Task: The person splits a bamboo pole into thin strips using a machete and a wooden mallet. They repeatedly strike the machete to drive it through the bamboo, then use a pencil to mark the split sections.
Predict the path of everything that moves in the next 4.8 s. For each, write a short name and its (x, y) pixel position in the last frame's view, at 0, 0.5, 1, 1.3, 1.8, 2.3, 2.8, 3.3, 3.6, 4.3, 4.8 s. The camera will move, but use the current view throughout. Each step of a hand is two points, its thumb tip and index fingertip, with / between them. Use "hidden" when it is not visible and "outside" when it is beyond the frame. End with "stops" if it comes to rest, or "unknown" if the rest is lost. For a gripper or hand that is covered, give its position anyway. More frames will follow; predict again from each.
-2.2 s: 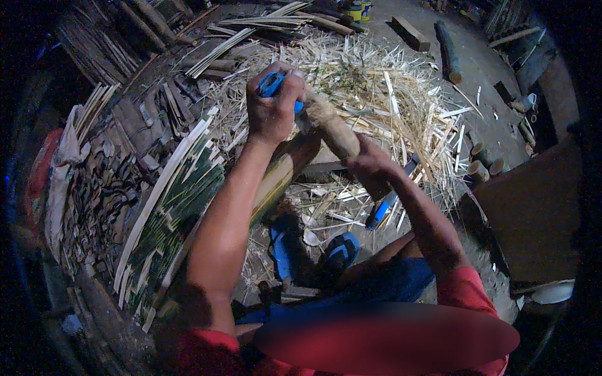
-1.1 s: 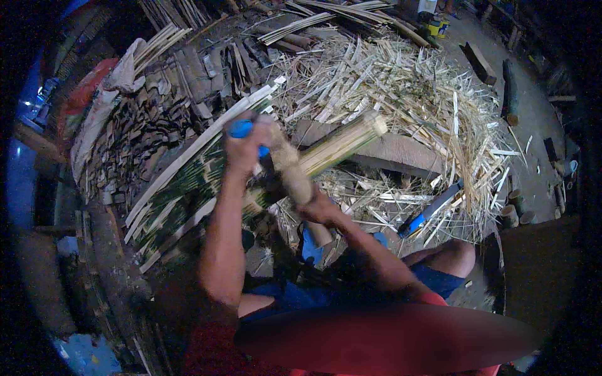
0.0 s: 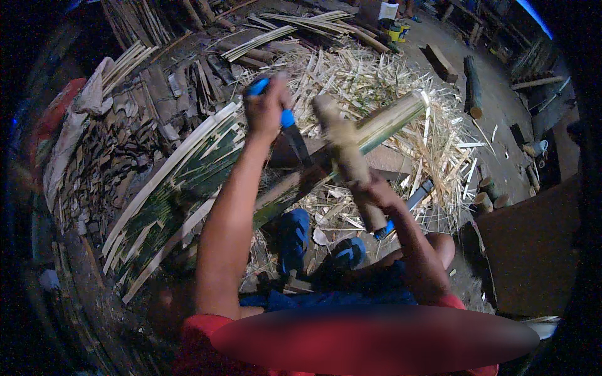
machete with blue handle: (289, 125) (260, 149) (217, 183) (259, 137) (239, 154) (202, 199) (183, 206) (209, 174) (267, 179) (406, 172) (382, 169)
wooden club mallet: (349, 162) (296, 188) (260, 210) (301, 194) (322, 173) (443, 100) (272, 196) (249, 228) (297, 177) (432, 168) (408, 160)
green bamboo pole: (287, 193) (265, 201) (266, 204) (280, 208) (278, 184) (279, 188) (270, 191) (288, 184) (317, 163) (360, 136) (317, 168)
left hand: (281, 79)/(281, 94) (261, 113)/(261, 127) (199, 154)/(199, 163) (276, 122)/(270, 133) (202, 130)/(209, 140) (151, 193)/(161, 195) (152, 179)/(161, 185) (221, 161)/(214, 170) (299, 199)/(297, 192) (348, 175)/(347, 139) (297, 202)/(296, 163)
right hand: (361, 186)/(366, 176) (309, 202)/(317, 189) (297, 195)/(305, 184) (303, 212)/(305, 201) (345, 153)/(352, 155) (406, 117)/(403, 114) (269, 220)/(272, 212) (250, 239)/(252, 239) (311, 192)/(291, 203) (434, 165)/(414, 163) (402, 167)/(388, 169)

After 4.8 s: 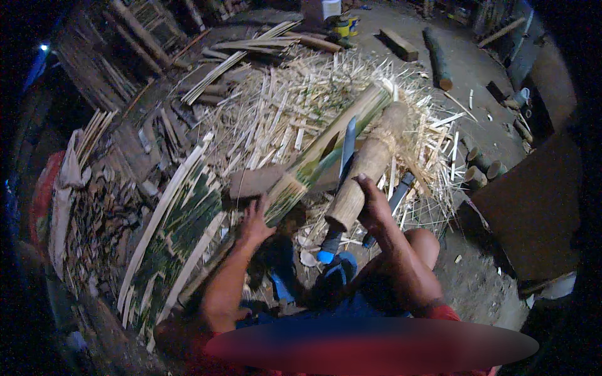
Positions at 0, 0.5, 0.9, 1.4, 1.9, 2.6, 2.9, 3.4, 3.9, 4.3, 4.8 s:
machete with blue handle: (342, 183) (352, 194) (343, 185) (355, 193) (284, 141) (354, 165) (351, 164) (349, 163) (302, 113) (292, 117) (252, 143)
wooden club mallet: (369, 165) (378, 179) (371, 172) (379, 174) (371, 181) (372, 179) (371, 180) (371, 180) (467, 83) (384, 114) (322, 187)
green bamboo pole: (282, 196) (263, 221) (269, 214) (257, 215) stops
left hand: (274, 232)/(262, 195) (270, 240)/(256, 205) (279, 229)/(265, 194) (348, 242)/(363, 235) (288, 139)/(283, 136) (385, 213)/(387, 201) (377, 213)/(381, 203) (377, 213)/(376, 202) (294, 103)/(294, 98) (308, 116)/(308, 113) (259, 136)/(258, 128)
right hand: (362, 175)/(351, 180) (376, 181)/(363, 184) (371, 170)/(352, 175) (390, 168)/(367, 172) (371, 216)/(377, 200) (370, 226)/(379, 205) (369, 226)/(380, 206) (370, 224)/(380, 204) (451, 86)/(444, 90) (400, 147)/(405, 122) (329, 207)/(335, 182)

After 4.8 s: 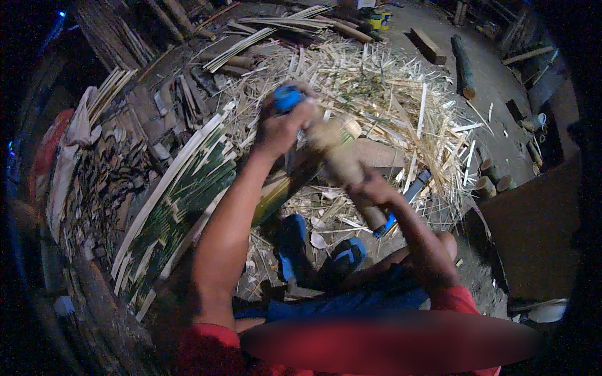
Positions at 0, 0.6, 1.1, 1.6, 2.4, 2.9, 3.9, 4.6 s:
machete with blue handle: (296, 111) (246, 143) (194, 189) (187, 202) (380, 157) (372, 156) (312, 124) (266, 156)
wooden club mallet: (345, 169) (296, 200) (251, 214) (322, 193) (380, 183) (379, 181) (479, 113) (409, 116)
left hand: (305, 105)/(304, 97) (260, 127)/(253, 139) (175, 163)/(175, 169) (158, 175)/(158, 174) (406, 202)/(410, 191) (392, 213)/(398, 198) (332, 119)/(329, 113) (253, 152)/(257, 148)
right hand: (351, 190)/(358, 167) (305, 220)/(310, 203) (268, 216)/(273, 208) (330, 233)/(341, 201) (371, 222)/(385, 201) (371, 222)/(387, 200) (466, 131)/(462, 134) (386, 135)/(387, 138)

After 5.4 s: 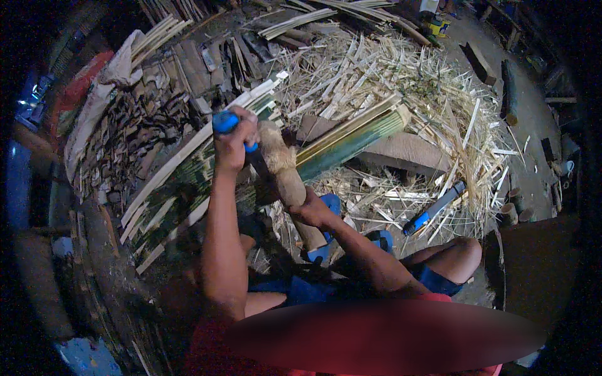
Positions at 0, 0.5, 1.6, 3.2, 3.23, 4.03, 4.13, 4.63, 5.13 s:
machete with blue handle: (251, 149) (362, 96) (446, 148) (269, 138) (267, 140) (368, 107) (431, 129) (458, 162) (456, 159)
wooden club mallet: (290, 183) (399, 171) (413, 179) (444, 132) (452, 130) (412, 180) (425, 183) stops
left hand: (241, 120)/(242, 121) (378, 108)/(383, 92) (460, 201)/(461, 180) (232, 104)/(234, 113) (229, 107)/(232, 115) (379, 121)/(380, 104) (438, 141)/(446, 127) (468, 213)/(476, 196) (469, 213)/(475, 195)
right hand: (288, 209)/(298, 185) (389, 203)/(406, 183) (400, 203)/(414, 189) (423, 148)/(425, 146) (426, 145)/(426, 147) (400, 212)/(414, 194) (411, 212)/(421, 198) (416, 214)/(415, 209) (414, 216)/(425, 201)

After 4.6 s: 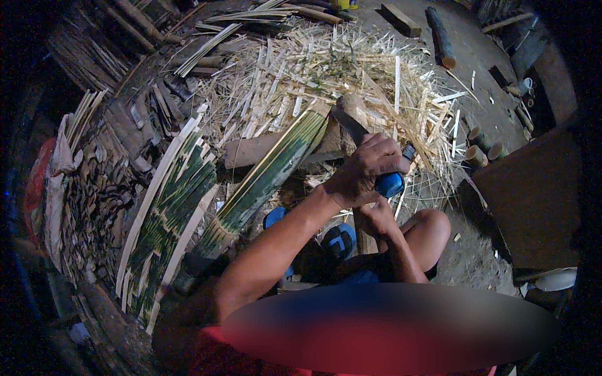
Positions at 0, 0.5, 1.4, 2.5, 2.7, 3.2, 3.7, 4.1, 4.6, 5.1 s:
machete with blue handle: (365, 143) (360, 141) (277, 127) (177, 194) (147, 223) (331, 125) (341, 125) (336, 124) (302, 105) (253, 144)
wooden club mallet: (361, 171) (360, 170) (408, 88) (235, 213) (264, 204) (351, 177) (351, 176) (351, 175) (365, 100) (371, 89)
left hand: (397, 194)/(401, 171) (396, 195)/(397, 171) (299, 128)/(296, 122) (162, 171)/(167, 179) (116, 200)/(125, 205) (368, 167)/(372, 140) (377, 160)/(378, 145) (371, 162)/(374, 142) (322, 103)/(321, 97) (252, 152)/(253, 147)
right hand: (359, 202)/(359, 196) (358, 204)/(368, 184) (399, 113)/(407, 102) (245, 238)/(252, 214) (280, 238)/(284, 203) (343, 194)/(355, 172) (342, 197)/(356, 175) (348, 195)/(361, 174) (374, 111)/(374, 97) (350, 124)/(355, 113)

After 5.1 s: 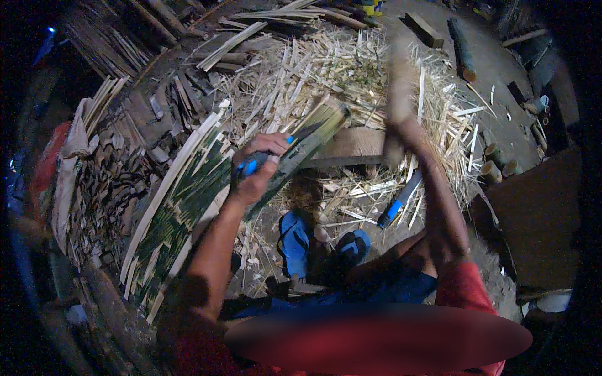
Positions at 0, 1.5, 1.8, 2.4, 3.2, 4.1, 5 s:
machete with blue handle: (285, 145) (315, 142) (378, 148) (378, 147) (338, 107) (210, 164) (207, 140)
wooden club mallet: (399, 99) (377, 174) (380, 176) (381, 177) (382, 117) (414, 94) (348, 169)
left hand: (283, 152)/(285, 147) (345, 146)/(347, 139) (410, 194)/(418, 182) (407, 196)/(416, 183) (357, 103)/(360, 95) (177, 147)/(181, 140) (213, 128)/(208, 109)
right hand: (377, 132)/(381, 121) (369, 205)/(385, 184) (374, 209)/(389, 190) (372, 210)/(390, 187) (389, 150)/(402, 123) (397, 107)/(387, 118) (346, 203)/(356, 183)

